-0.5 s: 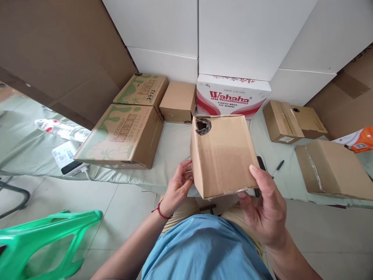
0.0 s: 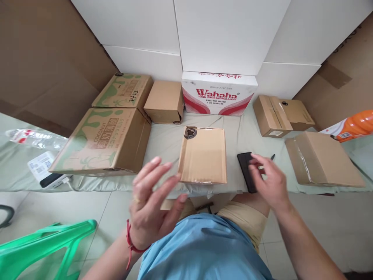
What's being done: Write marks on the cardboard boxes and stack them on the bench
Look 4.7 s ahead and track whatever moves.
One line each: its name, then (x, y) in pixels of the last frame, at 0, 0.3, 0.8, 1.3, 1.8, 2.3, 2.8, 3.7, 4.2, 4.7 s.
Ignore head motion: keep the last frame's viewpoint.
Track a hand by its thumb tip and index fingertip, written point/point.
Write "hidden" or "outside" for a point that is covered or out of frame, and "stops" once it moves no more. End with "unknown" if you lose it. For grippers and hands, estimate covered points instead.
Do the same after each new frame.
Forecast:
pen with a black grip: (272, 158) (274, 160) (276, 162) (280, 152) (196, 123) (188, 130) (190, 132) (196, 131) (201, 127) (204, 129)
left hand: (181, 191)/(180, 177) (200, 183)/(210, 171) stops
right hand: (252, 167)/(249, 154) (273, 157)/(264, 154) (292, 166)/(278, 160) (279, 155)/(280, 154) (195, 129)/(195, 130) (187, 136)/(189, 135) (186, 138)/(188, 137) (188, 136)/(191, 136) (195, 132)/(196, 133) (196, 132)/(196, 133)

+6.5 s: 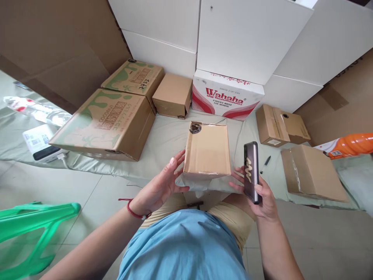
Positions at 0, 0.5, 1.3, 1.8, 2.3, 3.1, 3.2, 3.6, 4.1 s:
cardboard box with a large black corner mark: (207, 151) (225, 120) (224, 116) (229, 118) (213, 116) (204, 137) (205, 137) (212, 138) (202, 133)
black smartphone: (252, 172) (242, 134) (242, 135) (234, 126) (242, 130) (248, 166) stops
left hand: (175, 159)/(189, 149) (212, 132)/(210, 119) (223, 143)/(231, 132) (226, 139)/(229, 137) (224, 150)/(228, 137) (197, 164)/(175, 139) (198, 165)/(175, 139) (212, 169)/(180, 142) (198, 156)/(179, 139)
right hand: (252, 182)/(242, 169) (235, 147)/(240, 134) (225, 153)/(251, 134) (215, 145)/(247, 125) (221, 148)/(255, 129) (240, 173)/(254, 166) stops

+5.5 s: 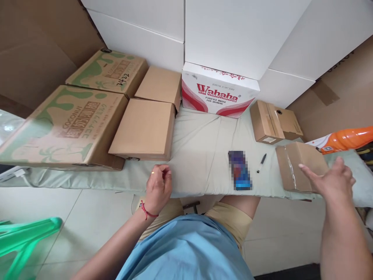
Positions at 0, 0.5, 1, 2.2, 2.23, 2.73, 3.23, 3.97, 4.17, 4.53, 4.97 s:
taped cardboard box with a small black corner mark: (302, 166) (302, 173) (303, 183) (211, 165) (211, 165) (228, 170) (230, 176) (212, 174) (213, 177) (211, 176) (222, 177)
left hand: (169, 172)/(170, 174) (179, 174)/(181, 174) (178, 170)/(174, 158) (185, 165)/(179, 144) (185, 164)/(180, 142) (187, 197)/(191, 171) (191, 218)/(190, 199) (180, 179)/(175, 173) (182, 179)/(180, 171) (183, 177)/(182, 170) (166, 174)/(178, 176)

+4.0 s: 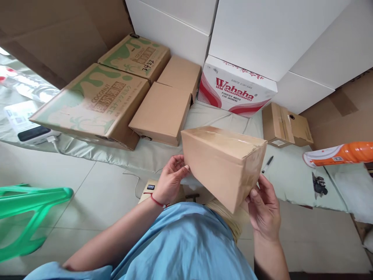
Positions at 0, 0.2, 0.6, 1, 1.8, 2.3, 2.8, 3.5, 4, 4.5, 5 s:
taped cardboard box with a small black corner mark: (223, 164) (221, 168) (220, 165) (231, 168) (216, 180) (226, 179) (201, 177) (199, 176) (210, 173) (214, 175) (216, 178)
pen with a black grip: (269, 163) (269, 163) (269, 163) (269, 163) (269, 163) (269, 163) (269, 163) (269, 163) (268, 163) (312, 151) (214, 138)
left hand: (192, 165)/(186, 159) (194, 165)/(191, 158) (195, 163)/(192, 158) (182, 156)/(190, 162) (188, 176)/(188, 161) (188, 190)/(198, 164) (171, 165)/(180, 162) (174, 191)/(174, 157) (190, 174)/(186, 169) (184, 175)/(180, 163) (204, 178)/(209, 166)

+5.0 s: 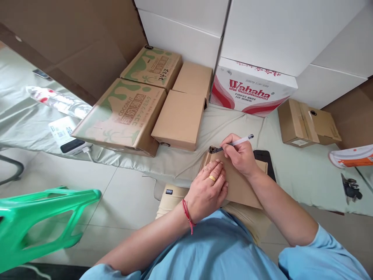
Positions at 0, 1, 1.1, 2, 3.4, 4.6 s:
taped cardboard box with a small black corner mark: (236, 183) (235, 178) (235, 178) (235, 180) (247, 175) (245, 175)
pen with a black grip: (234, 143) (238, 144) (238, 143) (233, 149) (298, 173) (298, 173)
black smartphone: (265, 162) (265, 162) (265, 162) (265, 162) (262, 165) (286, 178)
left hand: (225, 183)/(229, 171) (225, 182)/(231, 169) (225, 182)/(230, 170) (225, 182)/(229, 170) (220, 191)/(230, 179) (219, 196)/(225, 185)
right hand: (221, 146)/(221, 149) (226, 145)/(227, 150) (226, 145)/(227, 150) (218, 152)/(218, 154) (264, 183)/(271, 173) (274, 196)/(294, 178)

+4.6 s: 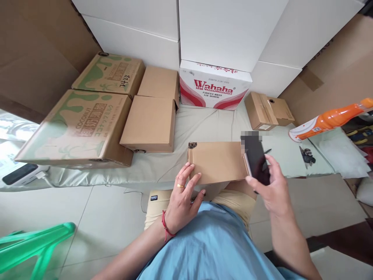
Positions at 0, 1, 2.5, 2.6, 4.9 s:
taped cardboard box with a small black corner mark: (217, 162) (227, 163) (219, 162) (220, 164) (84, 60)
narrow taped cardboard box: (261, 111) (261, 111) (261, 111) (261, 111) (276, 106)
black smartphone: (255, 158) (201, 163) (244, 159) stops
left hand: (200, 188)/(202, 176) (188, 197)/(189, 186) (197, 166)/(199, 158) (199, 170)/(198, 160) (190, 172)/(193, 165)
right hand: (246, 175)/(261, 156) (194, 181)/(215, 155) (236, 170)/(236, 156) (238, 171)/(239, 155) (276, 128)/(285, 120)

